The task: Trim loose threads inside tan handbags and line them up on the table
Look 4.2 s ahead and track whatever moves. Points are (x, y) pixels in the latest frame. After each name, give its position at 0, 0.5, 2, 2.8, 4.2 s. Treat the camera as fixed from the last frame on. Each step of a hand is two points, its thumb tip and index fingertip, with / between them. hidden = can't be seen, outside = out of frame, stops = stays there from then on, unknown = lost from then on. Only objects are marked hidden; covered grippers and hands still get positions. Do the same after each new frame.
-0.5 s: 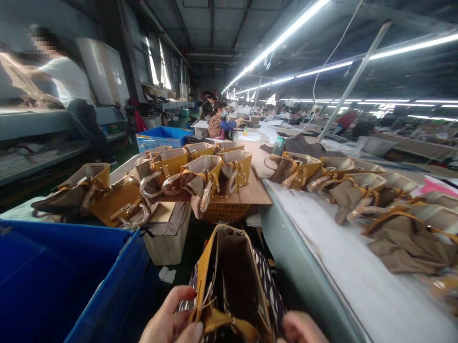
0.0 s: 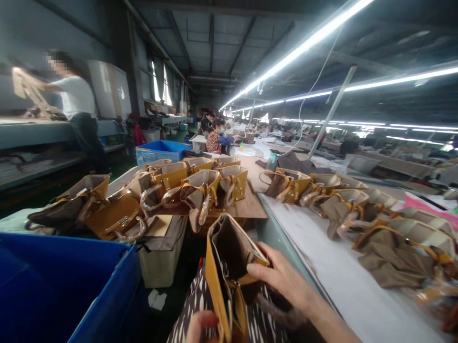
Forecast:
tan handbag with brown lining: (236, 281) (234, 310) (261, 316) (261, 321) (267, 317)
right hand: (248, 269)/(245, 262) (264, 304)/(247, 290) (272, 297)/(267, 293) (273, 303)/(266, 297) (290, 288)/(291, 310)

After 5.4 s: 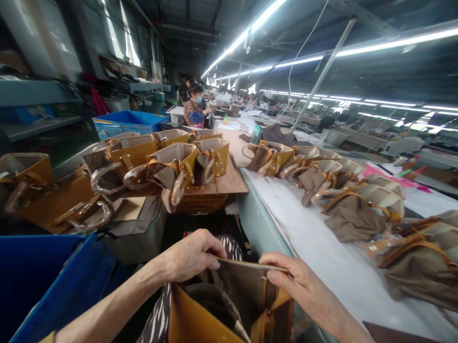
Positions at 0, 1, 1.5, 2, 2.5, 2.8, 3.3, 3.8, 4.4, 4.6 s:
tan handbag with brown lining: (233, 307) (227, 317) (217, 328) (211, 326) (223, 321) (231, 302) (193, 324) (197, 305) (199, 301) (200, 301)
left hand: (217, 267)/(227, 272) (215, 278)/(223, 282) (214, 283)/(218, 279) (192, 292)/(205, 279) (192, 308)/(201, 260) (182, 260)/(199, 243) (175, 267)/(198, 251) (192, 257)/(199, 258) (192, 255)/(207, 258) (195, 253)/(199, 262)
right hand: (266, 271)/(261, 278) (250, 280)/(254, 288) (225, 278)/(226, 297) (221, 275)/(218, 283) unknown

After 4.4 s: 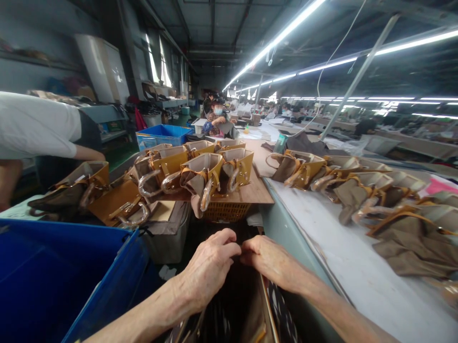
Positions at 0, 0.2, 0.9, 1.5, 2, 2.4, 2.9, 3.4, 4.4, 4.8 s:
tan handbag with brown lining: (235, 307) (235, 307) (234, 306) (231, 301) (222, 296) (220, 298) (218, 299) (210, 283) (224, 310) (228, 312)
left hand: (226, 260)/(240, 265) (228, 259)/(232, 268) (223, 254)/(224, 263) (219, 259)/(223, 255) (214, 253)/(222, 258) (214, 252)/(221, 257) (212, 255)/(216, 252) (181, 253)/(195, 244) (223, 271)/(227, 271) (224, 274)/(230, 276)
right hand: (246, 259)/(246, 270) (246, 259)/(251, 271) (241, 254)/(246, 265) (234, 249)/(229, 257) (231, 248)/(229, 258) (231, 250)/(229, 258) (221, 246)/(217, 255) (225, 238)/(227, 248) (244, 268)/(237, 278) (241, 269)/(243, 284)

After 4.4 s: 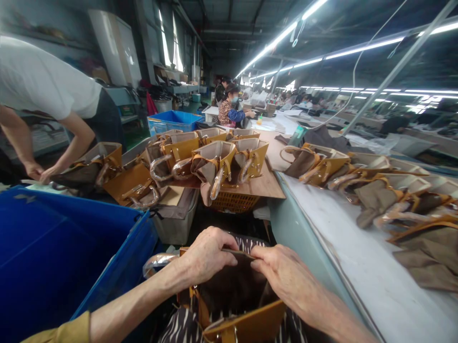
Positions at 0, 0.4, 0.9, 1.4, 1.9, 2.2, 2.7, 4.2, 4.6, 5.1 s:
left hand: (234, 262)/(239, 262) (236, 265)/(242, 268) (239, 265)/(239, 271) (238, 271)/(236, 261) (208, 265)/(214, 258) (212, 258)/(216, 261) (209, 251)/(214, 252) (212, 253)/(215, 262) (212, 256)/(214, 263) (206, 263)/(211, 256)
right hand: (256, 262)/(248, 270) (254, 262)/(255, 277) (249, 259)/(247, 271) (246, 254)/(237, 266) (245, 253)/(251, 272) (245, 254)/(253, 271) (243, 252)/(257, 270) (238, 252)/(243, 268) (237, 254)/(246, 269) (227, 255)/(228, 269)

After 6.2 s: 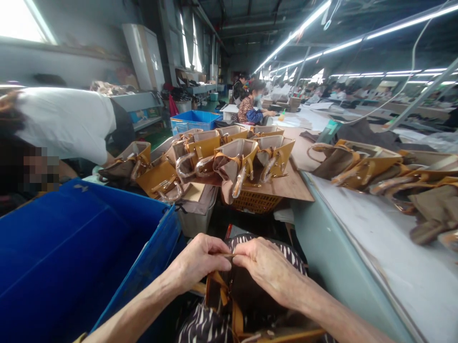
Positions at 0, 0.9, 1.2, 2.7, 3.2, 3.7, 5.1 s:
tan handbag with brown lining: (258, 310) (252, 315) (260, 312) (276, 271) (234, 317) (264, 312) (268, 335)
left hand: (228, 267)/(232, 264) (223, 262)/(223, 275) (222, 258)/(222, 272) (233, 294)/(242, 255) (207, 285)/(232, 279) (223, 274)/(245, 269) (249, 303)/(264, 309)
right hand: (238, 258)/(248, 275) (227, 263)/(237, 280) (247, 260)/(259, 275) unknown

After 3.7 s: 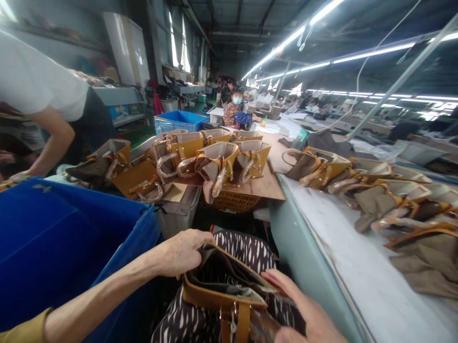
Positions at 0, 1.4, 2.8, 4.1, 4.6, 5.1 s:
tan handbag with brown lining: (230, 293) (231, 309) (226, 300) (228, 293) (228, 298) (234, 300)
left hand: (195, 263)/(216, 258) (216, 284)/(228, 287) (215, 276)/(213, 288) (203, 252)/(205, 257) (204, 252)/(205, 260) (208, 258)/(209, 268)
right hand: (277, 332)/(265, 274) (262, 304)/(258, 314) (260, 281)/(255, 280) unknown

